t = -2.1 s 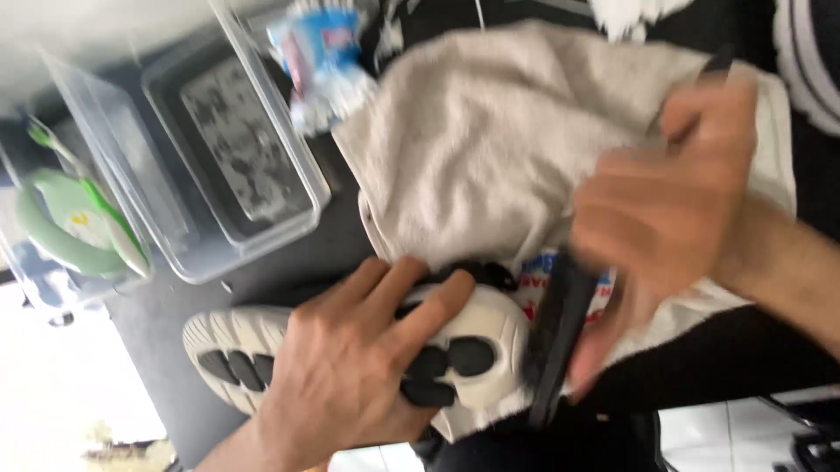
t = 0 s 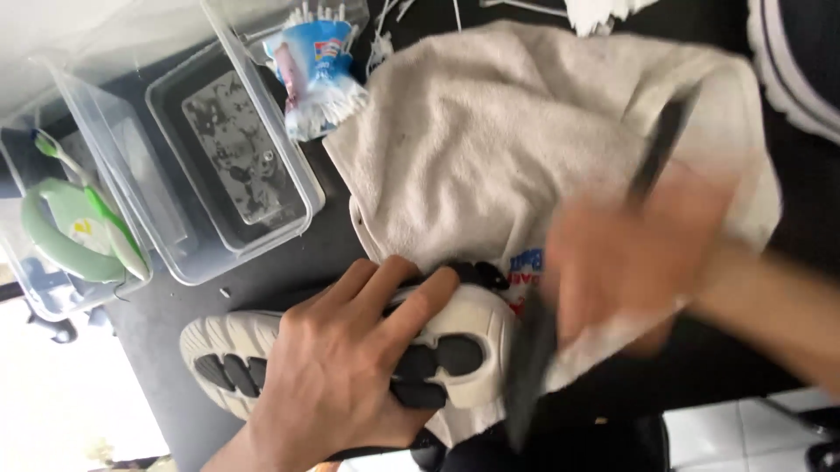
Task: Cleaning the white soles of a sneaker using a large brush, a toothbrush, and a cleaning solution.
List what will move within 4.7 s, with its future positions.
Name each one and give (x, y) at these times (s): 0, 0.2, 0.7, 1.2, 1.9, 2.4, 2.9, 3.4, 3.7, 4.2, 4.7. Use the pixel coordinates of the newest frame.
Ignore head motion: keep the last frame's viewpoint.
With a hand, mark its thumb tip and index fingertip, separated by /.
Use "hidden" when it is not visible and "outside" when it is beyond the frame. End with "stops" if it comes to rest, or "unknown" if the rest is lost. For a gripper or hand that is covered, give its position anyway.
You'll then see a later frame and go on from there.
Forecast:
black sneaker with white sole: (349, 359) (346, 362) (336, 363) (336, 373) (327, 352) (328, 342) (324, 352) (324, 341) (326, 352) (322, 345) (334, 358)
large black brush: (588, 269) (583, 287) (599, 255) (595, 340) (615, 255) (482, 291) (460, 358) (462, 269) (493, 338) (534, 289) (640, 309)
left hand: (439, 370)/(450, 276) (432, 381)/(449, 277) (430, 394)/(450, 288) (435, 361)/(442, 279) (398, 404)/(444, 319) (401, 434)/(448, 315) (400, 426)/(448, 318) (402, 433)/(447, 315) (403, 428)/(451, 320) (396, 417)/(439, 325) (466, 394)/(430, 268)
right hand: (570, 316)/(578, 276) (562, 309)/(572, 278) (418, 205)/(392, 294) (582, 400)/(606, 386) (603, 342)/(619, 322) (439, 407)/(492, 308) (413, 414)/(475, 347) (428, 379)/(488, 319) (461, 361)/(525, 378) (476, 426)/(537, 376) (629, 338)/(645, 336)

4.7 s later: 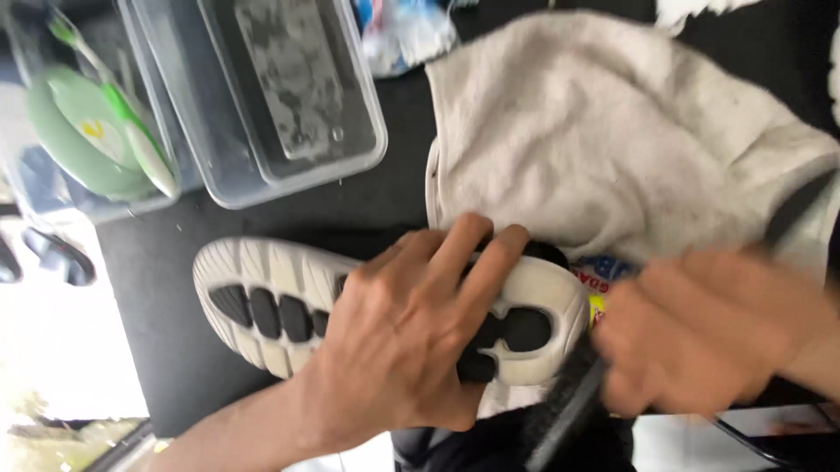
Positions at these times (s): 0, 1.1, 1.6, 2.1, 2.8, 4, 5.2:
black sneaker with white sole: (391, 319) (390, 325) (363, 337) (354, 344) (358, 361) (391, 310) (400, 326)
large black brush: (676, 315) (768, 328) outside (776, 420) (624, 278) outside (677, 304)
beige towel with logo: (610, 190) (610, 190) (628, 278) (598, 240) (608, 206) (626, 230) (611, 201)
left hand: (524, 371)/(513, 235) (522, 403)/(534, 236) (489, 356)/(529, 239) (510, 338)/(490, 275) (544, 384)/(505, 193) (472, 351)/(485, 211) (524, 367)/(515, 255)
right hand: (661, 342)/(677, 342) (717, 341)/(758, 291) outside (548, 384)/(623, 268) (594, 299)/(561, 280) (578, 415)/(583, 396) (627, 375)/(620, 252)

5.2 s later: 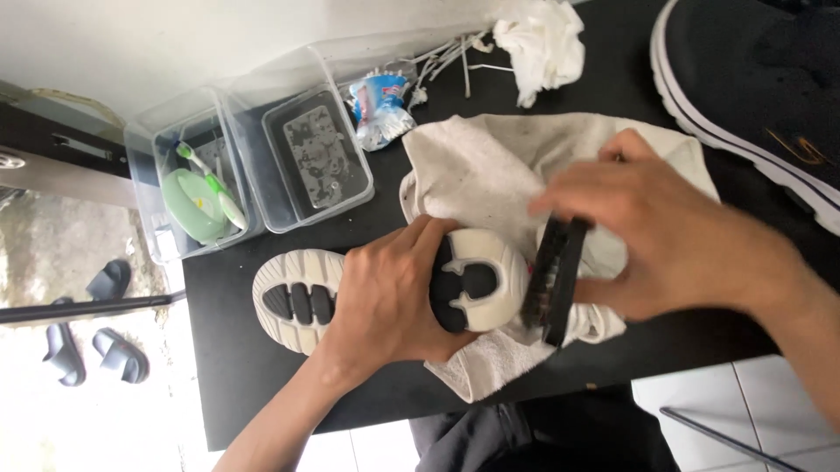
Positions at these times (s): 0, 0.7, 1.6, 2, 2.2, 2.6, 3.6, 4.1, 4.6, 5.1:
black sneaker with white sole: (391, 291) (397, 274) (410, 266) (408, 262) (403, 263) (401, 260) (405, 262) (404, 267) (402, 258) (409, 262)
large black brush: (567, 252) (566, 216) (603, 224) (588, 259) (603, 265) (600, 213) (580, 246) (569, 250) (598, 165) (605, 161)
left hand: (483, 321)/(459, 234) (495, 285)/(470, 223) (476, 243)/(468, 228) (473, 231)/(466, 221) (470, 235)/(462, 225) (468, 233)/(461, 221) (470, 234)/(462, 226) (468, 230)/(463, 221) (467, 229)/(462, 220) (466, 222)/(462, 222)
right hand: (552, 312)/(523, 223) (526, 307)/(548, 237) (552, 337)/(586, 254) (523, 346)/(570, 273) (570, 352)/(615, 306) (538, 341)/(583, 243) (532, 322)/(581, 245) (522, 339)/(568, 253) (543, 284)/(599, 195) (526, 260)/(607, 185)

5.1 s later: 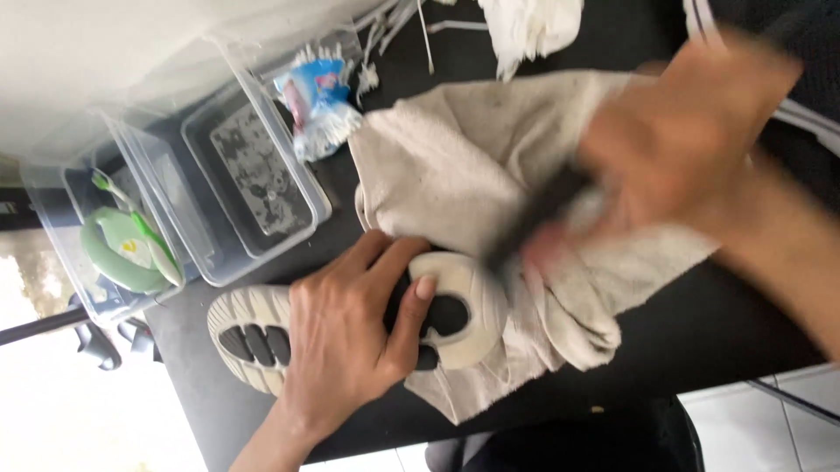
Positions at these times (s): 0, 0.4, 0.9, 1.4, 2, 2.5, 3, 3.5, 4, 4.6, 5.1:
black sneaker with white sole: (360, 328) (352, 324) (354, 331) (330, 336) (331, 342) (335, 343) (332, 350) (317, 357) (330, 334) (335, 329) (341, 332)
large black brush: (610, 157) (589, 200) (599, 155) (622, 353) (515, 422) (520, 409) (798, 214) (228, 264) (124, 220) (155, 259) (155, 259)
beige towel with logo: (538, 210) (538, 210) (538, 210) (534, 217) (522, 230) (543, 222) (536, 254) stops
green and white toothbrush: (139, 223) (139, 223) (139, 223) (139, 223) (139, 223) (139, 223) (139, 223) (139, 223) (139, 223) (128, 239) (141, 234)
left hand: (424, 274)/(428, 253) (428, 273)/(429, 249) (429, 280)/(430, 256) (419, 277)/(413, 258) (420, 290)/(410, 270) (420, 290)/(412, 269) (419, 302)/(401, 282) (414, 418)/(372, 271) (383, 428)/(392, 270) (381, 430)/(401, 269) (394, 424)/(402, 271)
right hand: (511, 296)/(614, 186) (521, 375)/(573, 254) (541, 258)/(575, 200) (555, 284)/(540, 252) (515, 330)/(495, 316) (537, 375)/(518, 379) (691, 244)/(744, 192) (175, 286)/(107, 201) (87, 226)/(51, 173) (93, 240)/(93, 258) (129, 241)/(98, 235)

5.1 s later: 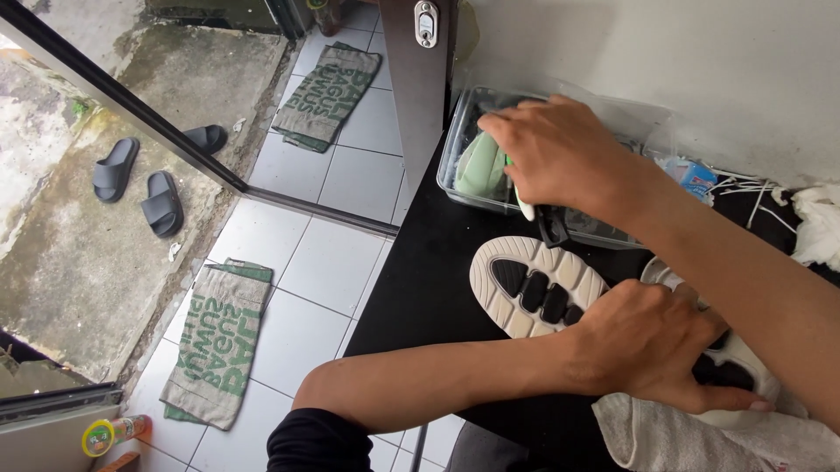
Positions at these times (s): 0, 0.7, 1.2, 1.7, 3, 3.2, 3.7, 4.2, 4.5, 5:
black sneaker with white sole: (625, 330) (625, 331) (625, 333) (617, 326) (715, 325) (725, 327) (709, 326) (709, 325) (703, 324) (690, 322)
green and white toothbrush: (509, 164) (506, 151) (584, 110) (809, 133) (814, 404) (793, 403) (784, 388) (805, 367) (792, 381) (822, 374)
left hand: (752, 412)/(698, 324) (751, 417)/(718, 306) (754, 424)/(708, 318) (711, 425)/(754, 310) (754, 409)/(767, 322) (763, 407)/(767, 324) (748, 406)/(769, 325) (743, 404)/(767, 322) (736, 401)/(764, 327) (729, 403)/(758, 328)
right hand: (516, 163)/(506, 145) (503, 155)/(508, 152) (585, 119)/(574, 101) outside outside outside outside/(832, 362) (809, 406)/(808, 394) (832, 399)/(825, 398) (810, 396)/outside

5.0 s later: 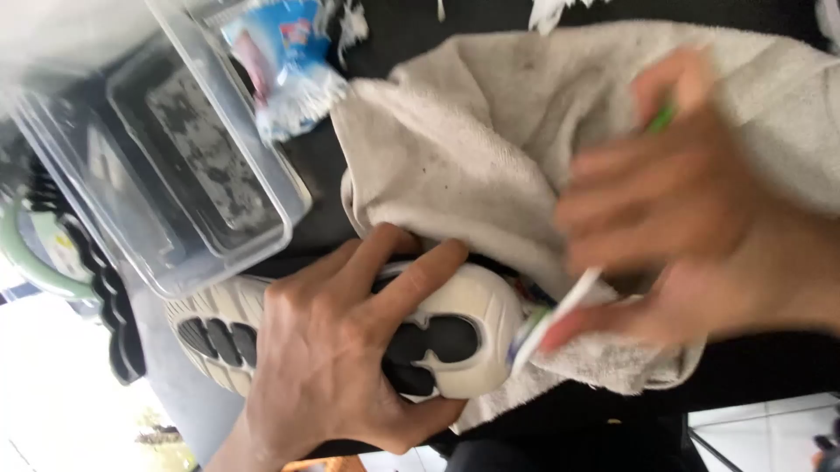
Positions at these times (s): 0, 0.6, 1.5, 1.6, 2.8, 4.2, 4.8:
black sneaker with white sole: (352, 338) (357, 345) (356, 338) (357, 342) (365, 354) (325, 373) (336, 361)
beige towel with logo: (551, 197) (551, 197) (551, 197) (551, 197) (551, 197) (586, 217) (605, 234)
green and white toothbrush: (610, 229) (590, 258) (637, 188) (590, 262) (674, 192) (731, 154) (605, 462)
left hand: (465, 392)/(469, 251) (464, 392)/(468, 246) (468, 387)/(463, 248) (469, 383)/(462, 246) (474, 399)/(466, 258) (472, 422)/(453, 265) (471, 415)/(461, 254)
right hand: (536, 355)/(618, 287) (535, 368)/(607, 300) (545, 344)/(594, 289) (544, 360)/(596, 300) (588, 333)/(648, 255) (587, 271)/(590, 257) (524, 404)/(535, 425)

